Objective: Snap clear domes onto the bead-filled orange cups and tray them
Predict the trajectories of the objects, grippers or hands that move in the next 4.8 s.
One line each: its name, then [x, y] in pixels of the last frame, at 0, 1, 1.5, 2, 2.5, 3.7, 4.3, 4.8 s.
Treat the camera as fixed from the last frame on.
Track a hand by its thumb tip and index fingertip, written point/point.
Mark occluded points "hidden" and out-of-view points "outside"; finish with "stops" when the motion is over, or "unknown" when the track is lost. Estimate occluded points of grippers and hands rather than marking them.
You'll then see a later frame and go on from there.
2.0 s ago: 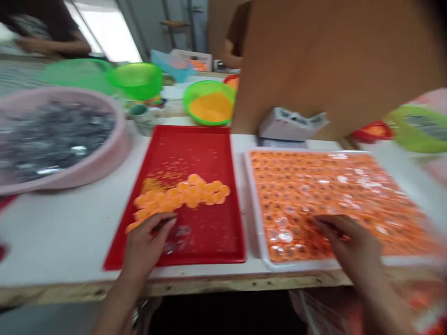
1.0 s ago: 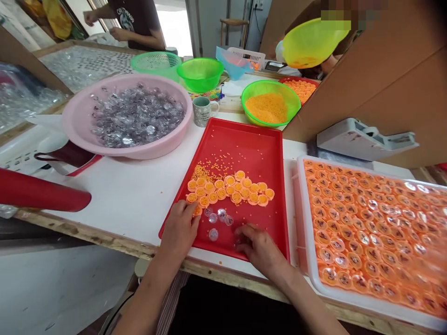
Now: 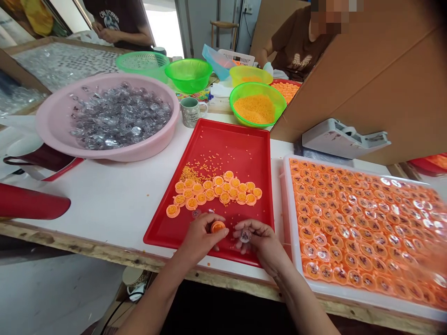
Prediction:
bead-filled orange cup: [218, 227] [221, 224] [237, 229] [238, 229] [240, 230] outside hidden hidden
clear plastic dome: [245, 236] [243, 234] [239, 226] [239, 228] [241, 227] outside hidden hidden
left hand: [228, 228]/[225, 222] [223, 217]/[226, 214] [236, 223]/[241, 220] [242, 235]/[245, 224] [239, 235]/[243, 223] unknown
right hand: [240, 234]/[238, 229] [239, 236]/[245, 232] [238, 235]/[244, 234] [243, 231]/[244, 234] [242, 232]/[249, 233] outside unknown

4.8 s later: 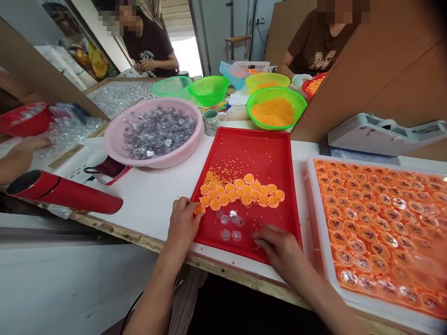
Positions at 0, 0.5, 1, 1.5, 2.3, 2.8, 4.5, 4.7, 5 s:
bead-filled orange cup: [199, 210] [206, 218] [243, 225] [258, 239] [257, 224] [261, 229] hidden hidden hidden
clear plastic dome: [237, 236] [249, 234] [264, 231] [260, 236] [257, 221] [261, 226] hidden hidden hidden
round red plate of orange cups: [316, 86] [316, 86] [316, 86] [316, 86] [316, 86] [316, 86] [261, 88] [256, 88] [254, 84]
left hand: [200, 211]/[202, 206] [205, 218]/[208, 215] [254, 224]/[251, 216] [265, 227]/[268, 229] [260, 230]/[261, 215] [263, 232]/[262, 219] [246, 104]/[248, 107] [244, 102]/[245, 104] [245, 110]/[242, 99]
right hand: [261, 240]/[253, 244] [252, 237]/[238, 230] [265, 233]/[266, 227] [270, 237]/[260, 237] [265, 229]/[262, 229] [268, 231]/[266, 227] unknown

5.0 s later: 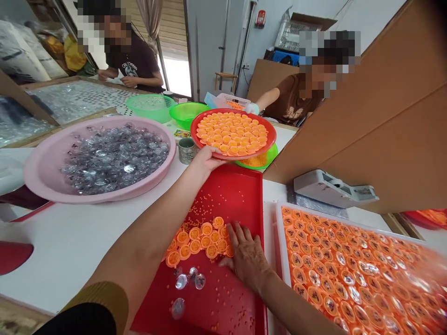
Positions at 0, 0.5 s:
round red plate of orange cups: [233, 134] [169, 190]
left hand: [223, 153]/[222, 139] [151, 230]/[164, 189]

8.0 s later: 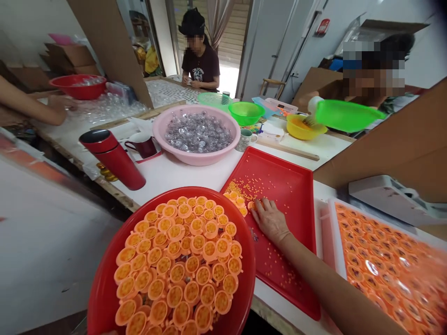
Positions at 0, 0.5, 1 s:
bunch of bead-filled orange cups: [239, 201] [257, 203] [244, 203]
right hand: [254, 209]/[253, 203] [260, 204]/[262, 200] [243, 210]/[247, 206]

